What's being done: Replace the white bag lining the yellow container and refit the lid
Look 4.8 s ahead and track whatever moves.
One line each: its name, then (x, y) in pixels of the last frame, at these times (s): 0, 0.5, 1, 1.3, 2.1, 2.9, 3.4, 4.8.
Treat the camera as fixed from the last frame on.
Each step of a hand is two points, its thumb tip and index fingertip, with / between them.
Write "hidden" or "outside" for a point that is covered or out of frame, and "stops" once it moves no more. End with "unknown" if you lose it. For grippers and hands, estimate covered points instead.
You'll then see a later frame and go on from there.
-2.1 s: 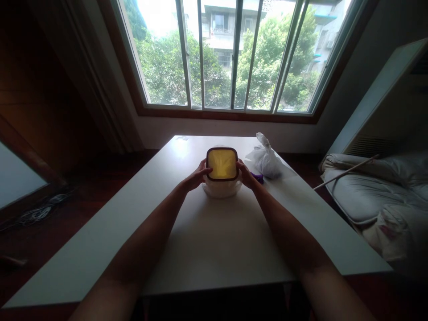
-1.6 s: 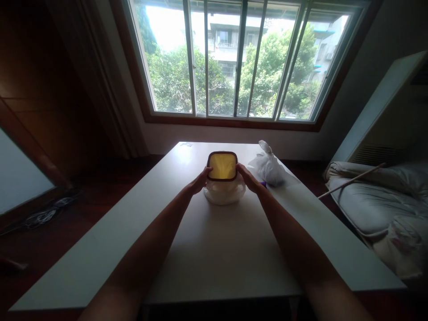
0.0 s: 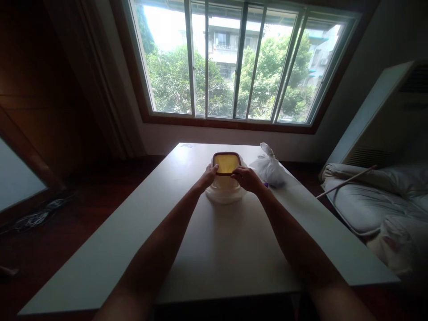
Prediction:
yellow plastic container: (225, 174) (230, 168) (243, 159) (249, 159) hidden (258, 163) (258, 163) (242, 165)
brown rim lid: (226, 164) (231, 156) (244, 148) (250, 149) hidden (258, 153) (258, 153) (243, 153)
white plastic bag: (225, 190) (231, 180) (242, 169) (248, 168) hidden (254, 172) (254, 172) (245, 176)
right hand: (230, 175)/(232, 177) (236, 164)/(236, 166) (250, 154)/(250, 155) (257, 154)/(256, 154) unknown

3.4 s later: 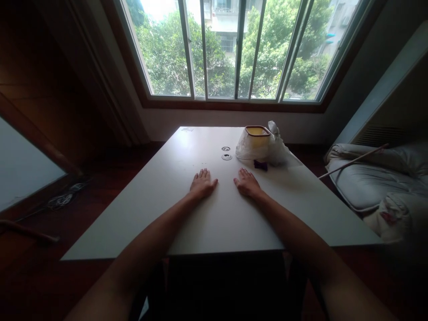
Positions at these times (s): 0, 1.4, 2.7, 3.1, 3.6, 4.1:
yellow plastic container: (257, 143) (240, 144) (205, 163) (206, 158) stops
brown rim lid: (257, 131) (240, 131) hidden hidden (217, 129) (217, 129)
white plastic bag: (253, 152) (243, 155) (203, 173) (203, 155) (208, 110) (186, 150)
white plastic bag with handles: (278, 147) (278, 147) (278, 147) (278, 147) (278, 147) (272, 139)
left hand: (217, 179)/(209, 171) (218, 174)/(216, 169) (192, 158)/(189, 142) (201, 130)/(201, 133) (203, 112)/(199, 113) (194, 150)/(188, 140)
right hand: (235, 179)/(240, 171) (242, 140)/(242, 140) (212, 146)/(208, 142) (219, 155)/(216, 127) (225, 107)/(222, 97) (271, 142)/(273, 140)

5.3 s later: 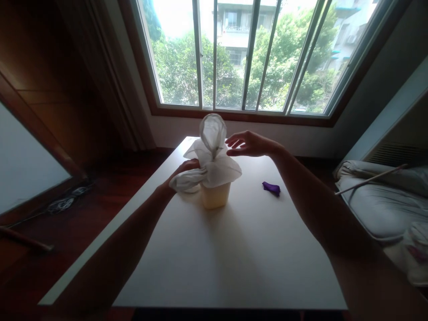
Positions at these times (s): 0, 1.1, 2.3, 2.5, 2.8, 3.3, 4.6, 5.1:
white plastic bag with handles: (211, 160) (221, 164) (219, 162) (218, 162) (218, 163) (221, 160) stops
left hand: (209, 175)/(209, 175) (208, 140)/(211, 136) (205, 152)/(206, 138) (189, 147)/(187, 146) (203, 153)/(204, 142) (192, 143)/(189, 147) (208, 163)/(211, 162) (203, 173)/(205, 159)
right hand: (227, 158)/(224, 151) (234, 158)/(235, 155) (236, 147)/(234, 151) (250, 144)/(248, 148) (224, 160)/(222, 153) (244, 144)/(241, 147) (221, 171)/(222, 172) unknown

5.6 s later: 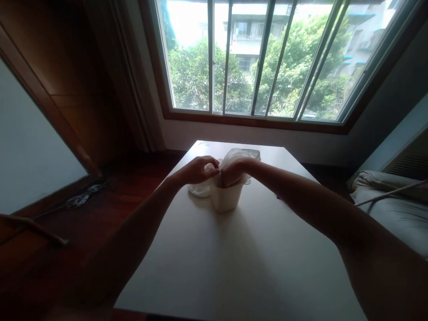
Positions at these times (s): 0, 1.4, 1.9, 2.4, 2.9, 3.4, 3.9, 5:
yellow plastic container: (226, 195) (226, 195) (229, 191) (227, 191) (225, 185) (183, 165) (192, 160) (194, 158)
brown rim lid: hidden hidden hidden hidden (249, 169) (249, 169) (231, 156) (201, 127)
white plastic bag with handles: (232, 167) (235, 177) (237, 180) (241, 186) (241, 182) (192, 158) (197, 153) (194, 160)
small purple bag roll: (294, 194) (294, 194) (294, 194) (285, 192) (268, 195) (228, 187) hidden hidden
left hand: (219, 170)/(220, 168) (214, 166)/(215, 165) (225, 203)/(212, 171) (223, 201)/(213, 171) (217, 184)/(207, 184) (177, 165)/(171, 162) (185, 164)/(180, 150) (174, 142)/(184, 146)
right hand: (220, 179)/(226, 176) (243, 161)/(236, 163) (249, 191)/(242, 182) (278, 194)/(277, 187) (268, 195)/(264, 193) (220, 194)/(227, 177) (220, 180)/(223, 172) (206, 154)/(202, 155)

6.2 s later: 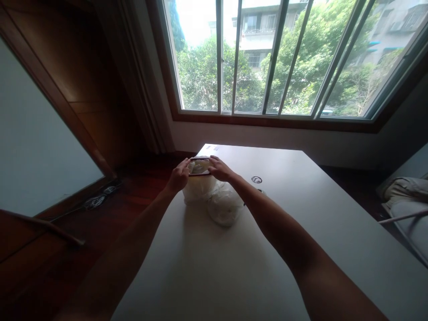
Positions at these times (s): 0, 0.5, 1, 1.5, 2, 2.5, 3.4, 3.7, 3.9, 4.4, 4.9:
yellow plastic container: (199, 181) (199, 181) (199, 181) (199, 181) (199, 181) (199, 181) (199, 181) (199, 181) (203, 173) (210, 177) (209, 183)
brown rim lid: (199, 167) (201, 164) (199, 160) (201, 164) (201, 167) (203, 166) (203, 167) (202, 166) (203, 161) (210, 162) (209, 169)
white plastic bag: (225, 205) (225, 205) (225, 205) (225, 205) (225, 205) (225, 205) (225, 205) (225, 205) (225, 205) (227, 197) (237, 208)
white plastic bag with handles: (199, 189) (199, 189) (199, 189) (199, 189) (199, 189) (199, 189) (199, 189) (199, 189) (206, 180) (220, 176) (214, 186)
left hand: (189, 167)/(193, 159) (190, 166)/(194, 159) (192, 177)/(193, 166) (194, 175)/(194, 171) (194, 177)/(195, 175) (192, 176)/(200, 173) (202, 178)/(195, 176) (200, 175)/(194, 175) (201, 171)/(194, 169) (214, 184)/(209, 174) (257, 234)/(250, 239)
right hand: (209, 167)/(207, 158) (211, 164)/(210, 155) (211, 152)/(209, 152) (205, 156)/(201, 156) (203, 157)/(199, 157) (208, 157)/(202, 157) (207, 161)/(204, 160) (210, 151)/(208, 156) (221, 181)/(224, 180) (224, 207)/(226, 183) (293, 234)/(295, 239)

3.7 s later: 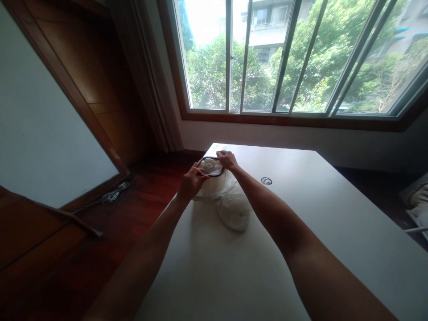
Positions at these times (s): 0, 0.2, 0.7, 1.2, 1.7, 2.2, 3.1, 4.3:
yellow plastic container: (211, 179) (212, 174) (219, 179) (217, 184) (217, 184) (217, 184) (217, 176) (295, 198)
brown rim lid: (211, 167) (211, 161) (218, 162) (218, 170) (218, 170) (218, 170) (217, 166) (296, 185)
white plastic bag: (234, 210) (234, 210) (238, 203) (261, 233) stops
white plastic bag with handles: (213, 187) (215, 181) (230, 179) (223, 187) (223, 187) (223, 187) (228, 175) (300, 208)
left hand: (209, 176)/(202, 175) (209, 171)/(203, 169) (224, 185)/(218, 175) (267, 239)/(260, 243) (267, 241)/(259, 245) (267, 240)/(260, 246) (230, 175)/(224, 171) (283, 196)/(281, 192)
right hand: (219, 151)/(216, 156) (230, 182)/(233, 181) (233, 208)/(235, 184) (306, 242)/(308, 246) (312, 248)/(314, 252) (309, 246)/(315, 253) (291, 220)/(298, 231) (343, 200)/(335, 198)

